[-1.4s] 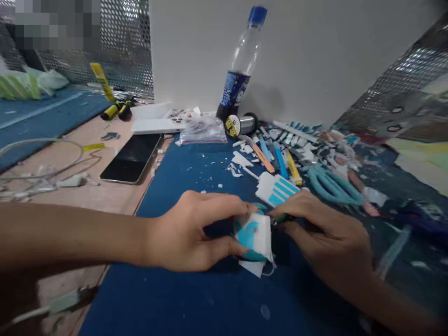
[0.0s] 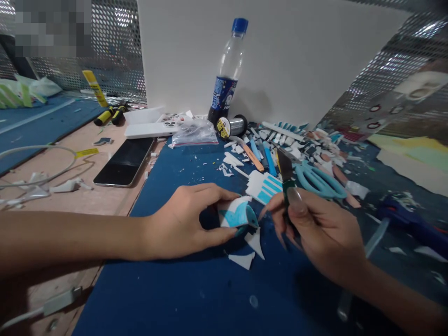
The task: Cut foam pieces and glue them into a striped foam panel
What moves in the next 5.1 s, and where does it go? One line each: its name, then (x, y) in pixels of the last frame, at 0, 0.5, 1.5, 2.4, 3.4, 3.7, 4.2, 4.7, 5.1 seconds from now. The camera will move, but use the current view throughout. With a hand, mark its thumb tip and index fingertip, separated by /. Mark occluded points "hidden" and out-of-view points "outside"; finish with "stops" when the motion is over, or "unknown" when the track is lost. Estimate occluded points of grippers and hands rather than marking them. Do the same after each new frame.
white and blue foam piece: (234, 214) (233, 214) (237, 213) (236, 219) (236, 213) (236, 214) (235, 208) (233, 199) (230, 200)
green craft knife: (288, 189) (294, 182) (262, 203) (262, 208) (264, 206) (263, 207) (262, 207) (257, 217) (254, 215)
left hand: (235, 231)/(239, 202) (232, 228)/(235, 198) (239, 234)/(245, 203) (239, 240)/(238, 217) (235, 228)/(241, 208) (236, 228)/(241, 209) (236, 224)/(244, 186) (233, 220)/(238, 180) (234, 217)/(244, 188)
right hand: (285, 195)/(266, 211) (293, 183)/(267, 190) (268, 204)/(273, 227) (266, 210)/(272, 231) (271, 207)/(265, 219) (271, 207)/(265, 223) (268, 210)/(261, 217) (257, 213)/(255, 217) (257, 212)/(254, 216)

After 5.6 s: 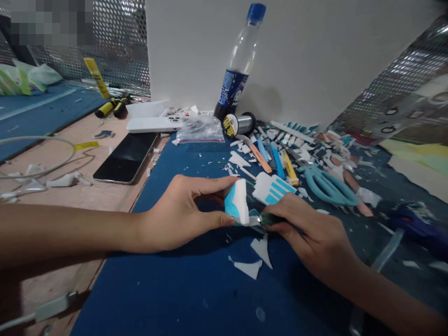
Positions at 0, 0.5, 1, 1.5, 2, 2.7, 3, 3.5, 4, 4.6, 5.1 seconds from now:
white and blue foam piece: (237, 202) (238, 207) (238, 211) (239, 216) (241, 224) (236, 203) (239, 214) (243, 229) (246, 230) (241, 220) (242, 232)
green craft knife: (265, 220) (263, 225) (259, 227) (257, 230) (256, 236) (265, 221) (262, 225) (259, 233) (263, 233) (267, 225) (262, 230)
left hand: (240, 222)/(246, 181) (241, 224)/(252, 187) (239, 224)/(256, 189) (239, 224)/(265, 193) (242, 231)/(267, 203) (238, 221)/(242, 186) (238, 226)/(250, 192) (244, 238)/(271, 208) (245, 247)/(264, 205) (245, 242)/(257, 193) (244, 246)/(265, 204)
right hand: (272, 216)/(263, 219) (269, 220)/(261, 223) (268, 223)/(258, 225) (268, 228)/(257, 226) (263, 234)/(255, 235) (272, 218)/(264, 221) (271, 222)/(259, 223) (267, 228)/(256, 233) (266, 225)/(256, 230) (272, 218)/(263, 224) (268, 221)/(258, 224)

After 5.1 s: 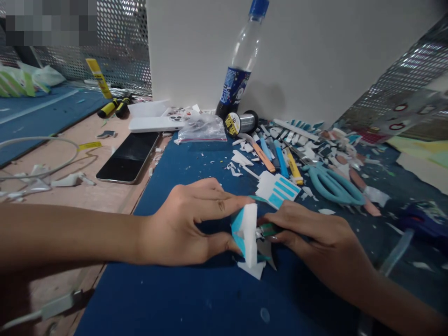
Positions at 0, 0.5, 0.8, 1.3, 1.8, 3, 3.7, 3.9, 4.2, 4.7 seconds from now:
white and blue foam piece: (246, 232) (245, 234) (245, 234) (246, 234) (251, 234) (243, 218) (252, 224) (254, 212) (255, 211) (248, 207)
green craft knife: (266, 231) (265, 230) (265, 230) (264, 229) (272, 229) (272, 222) (286, 211) (291, 207) (287, 211) (280, 212)
left hand: (248, 247)/(269, 204) (247, 240)/(264, 207) (244, 237)/(260, 207) (241, 234)/(260, 207) (249, 252)/(269, 208) (244, 234)/(259, 186) (227, 215)/(281, 202) (237, 246)/(279, 188) (246, 222)/(261, 191) (238, 215)/(255, 186)
right hand: (272, 221)/(262, 225) (269, 224)/(259, 223) (268, 225)/(255, 223) (267, 225)/(255, 224) (271, 228)/(256, 224) (282, 215)/(271, 222) (266, 227)/(259, 230) (270, 221)/(265, 238) (267, 225)/(274, 250) (289, 216)/(298, 248)

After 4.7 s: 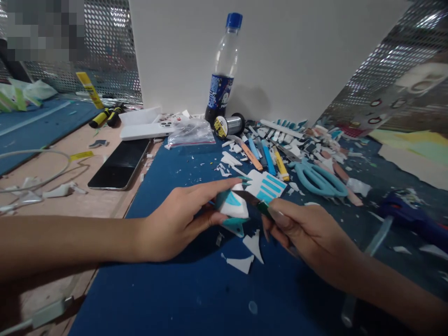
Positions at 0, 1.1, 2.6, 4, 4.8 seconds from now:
white and blue foam piece: (232, 203) (234, 211) (226, 212) (228, 218) (227, 219)
green craft knife: (262, 206) (261, 216) (258, 223) (253, 226) (251, 226)
left hand: (223, 212)/(238, 183) (223, 217)/(248, 194) (229, 227)/(235, 198) (235, 234)/(240, 200) (237, 236)/(239, 203)
right hand: (269, 209)/(280, 239) (264, 221)/(272, 240) (262, 224)/(252, 234) (259, 226)/(249, 237) (254, 227)/(249, 241)

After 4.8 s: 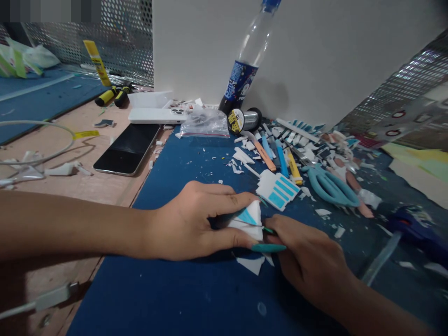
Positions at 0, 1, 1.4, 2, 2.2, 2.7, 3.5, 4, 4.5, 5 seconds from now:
white and blue foam piece: (248, 220) (248, 218) (248, 219) (249, 221) (246, 215) (246, 216) (244, 203) (263, 215) (254, 240) (249, 223)
green craft knife: (268, 230) (271, 231) (269, 230) (272, 233) (276, 231) (272, 229) (281, 207) (281, 210) (273, 218) (291, 192)
left hand: (261, 240)/(260, 205) (261, 235)/(264, 200) (261, 239)/(262, 198) (264, 240)/(264, 202) (262, 234)/(260, 197) (265, 237)/(264, 199) (247, 210)/(261, 190) (249, 237)/(293, 204) (263, 271)/(270, 224) (264, 251)/(256, 206)
right hand: (273, 231)/(263, 244) (281, 233)/(266, 241) (277, 231)/(262, 240) (282, 235)/(264, 243) (286, 234)/(267, 237) (279, 232)/(266, 244) (273, 218)/(262, 220) (271, 216)/(265, 231) (273, 232)/(252, 238) (290, 197)/(290, 217)

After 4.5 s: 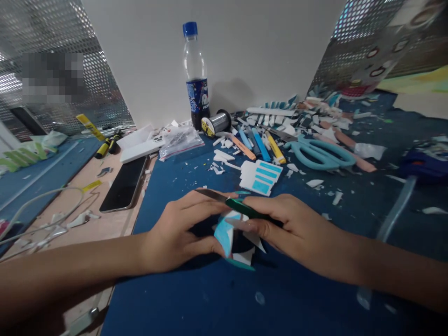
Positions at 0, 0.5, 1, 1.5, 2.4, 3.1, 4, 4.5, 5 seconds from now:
white and blue foam piece: (225, 231) (218, 218) (213, 214) (213, 215) (216, 222) (219, 225) (220, 229) (210, 236) (210, 242)
green craft knife: (239, 206) (255, 177) (240, 201) (240, 203) (236, 208) (237, 210) (239, 219) (247, 226) (250, 231)
left hand: (236, 258)/(235, 213) (233, 239)/(223, 200) (227, 236)/(229, 189) (225, 236)/(229, 198) (224, 245)/(235, 216) (226, 246)/(229, 237) (227, 253)/(229, 236) (219, 261)/(234, 209) (218, 261)/(231, 215)
right hand: (235, 219)/(230, 231) (249, 183)/(267, 200) (243, 205)/(265, 236) (239, 208)/(262, 236) (237, 216)/(262, 247) (235, 219)/(257, 248) (237, 231)/(262, 254) (242, 239)/(263, 258) (241, 242)/(255, 264)

